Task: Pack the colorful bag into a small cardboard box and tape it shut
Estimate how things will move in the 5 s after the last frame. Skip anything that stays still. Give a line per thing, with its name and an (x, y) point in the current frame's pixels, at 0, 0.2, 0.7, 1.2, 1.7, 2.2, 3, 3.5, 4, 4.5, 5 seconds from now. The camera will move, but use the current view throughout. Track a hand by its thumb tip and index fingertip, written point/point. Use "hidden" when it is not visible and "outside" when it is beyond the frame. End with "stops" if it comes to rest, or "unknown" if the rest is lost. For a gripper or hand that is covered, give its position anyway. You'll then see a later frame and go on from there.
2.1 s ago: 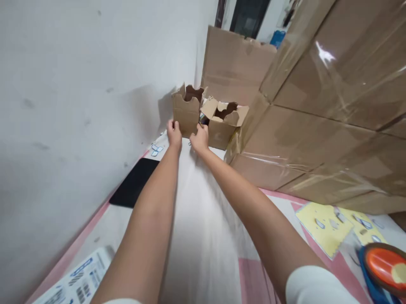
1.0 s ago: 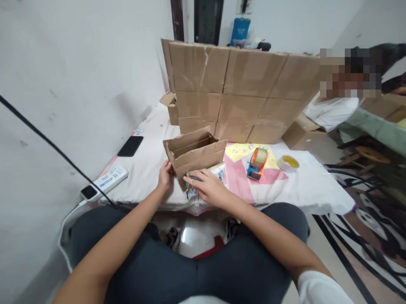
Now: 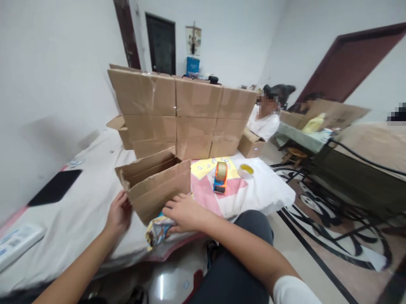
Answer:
small brown cardboard box: (156, 186) (154, 187) (155, 187) (155, 186) (154, 186) (156, 186) (156, 186) (164, 190) (172, 195) (164, 199) (165, 197)
colorful bag: (162, 229) (159, 230) (160, 224) (164, 219) (164, 219) (165, 220) (165, 220) (193, 192) (158, 179) (163, 198) (163, 198)
right hand: (167, 234)/(168, 215) (164, 229)/(166, 214) (167, 226)/(173, 210) (172, 219)/(178, 206) (171, 221)/(178, 205) (173, 219)/(178, 206) (173, 219)/(178, 207) (185, 211)/(189, 190) (164, 188)/(167, 181) (170, 178)/(166, 177) (195, 176)/(184, 182)

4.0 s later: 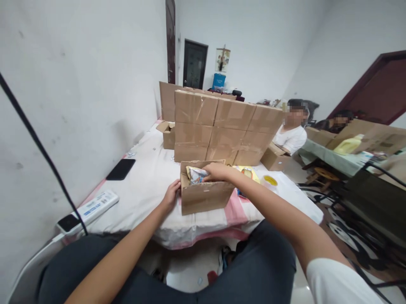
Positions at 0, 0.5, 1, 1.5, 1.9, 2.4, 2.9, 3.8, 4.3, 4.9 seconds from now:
small brown cardboard box: (206, 191) (205, 190) (202, 190) (198, 193) stops
colorful bag: (199, 175) (204, 190) (204, 190) (204, 190) (204, 190) (204, 190) (204, 190) (204, 190) (204, 190) hidden
left hand: (183, 184)/(186, 181) (180, 177)/(183, 178) (191, 188)/(195, 185) (187, 192)/(189, 192) (183, 190)/(187, 186) (182, 191)/(188, 186) (183, 191)/(189, 186) (183, 190)/(189, 185) (181, 186)/(190, 180) (176, 175)/(182, 168)
right hand: (203, 182)/(203, 178) (211, 174)/(207, 173) (232, 176)/(220, 180) (234, 177)/(220, 184) (231, 181)/(219, 186) (231, 182)/(219, 186) (233, 182)/(220, 186) (232, 182)/(220, 186) (233, 191)/(227, 173) (223, 183)/(225, 168)

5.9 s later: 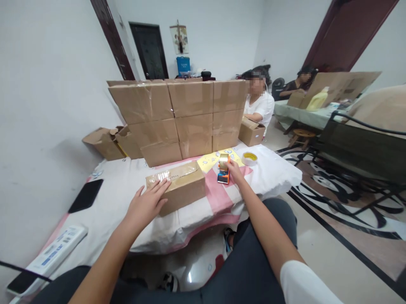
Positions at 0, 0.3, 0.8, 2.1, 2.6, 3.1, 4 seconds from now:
orange and blue tape dispenser: (223, 169) (225, 169) hidden (253, 164) (249, 166) (245, 168) (225, 167)
strip of clear tape: hidden hidden hidden (247, 191) (245, 194) (211, 196) (199, 185)
left hand: (163, 196)/(171, 182) (163, 194)/(167, 179) (214, 183)/(216, 175) (249, 192)/(248, 201) (250, 195)/(250, 198) (212, 192)/(209, 189) (189, 195)/(176, 176)

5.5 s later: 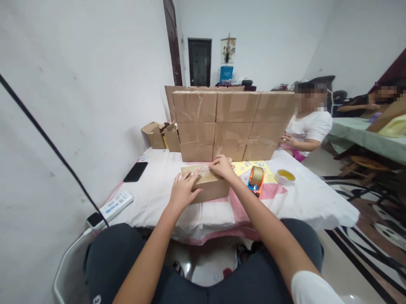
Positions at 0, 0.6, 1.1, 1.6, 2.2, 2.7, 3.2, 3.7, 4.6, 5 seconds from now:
small sticker: hidden hidden hidden hidden hidden hidden (261, 161) (254, 157) (227, 188) (227, 191)
left hand: (199, 189)/(199, 170) (205, 188)/(213, 178) (208, 186)/(212, 173) (209, 185)/(215, 170) (208, 185)/(214, 170) (208, 186)/(215, 170) (208, 186)/(213, 171) (203, 188)/(211, 175) (201, 191)/(208, 179) (202, 191)/(207, 179)
right hand: (209, 166)/(209, 168) (211, 167)/(216, 163) (273, 165)/(270, 166) (262, 163)/(261, 164) (267, 162)/(265, 163) (261, 167)/(261, 168) (262, 162)/(262, 163) (254, 157)/(255, 158) (227, 189)/(227, 192) (225, 192)/(224, 175)

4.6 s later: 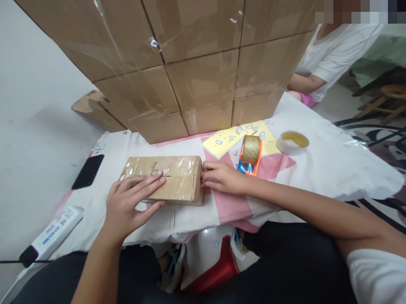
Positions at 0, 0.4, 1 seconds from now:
small brown cardboard box: (164, 179) (165, 180) (153, 185)
small sticker: (202, 180) (202, 186) (191, 200)
left hand: (160, 196)/(164, 179) (160, 196)/(162, 179) (189, 203)/(164, 200)
right hand: (202, 183)/(204, 186) (200, 187)/(197, 161) (191, 200)/(188, 179)

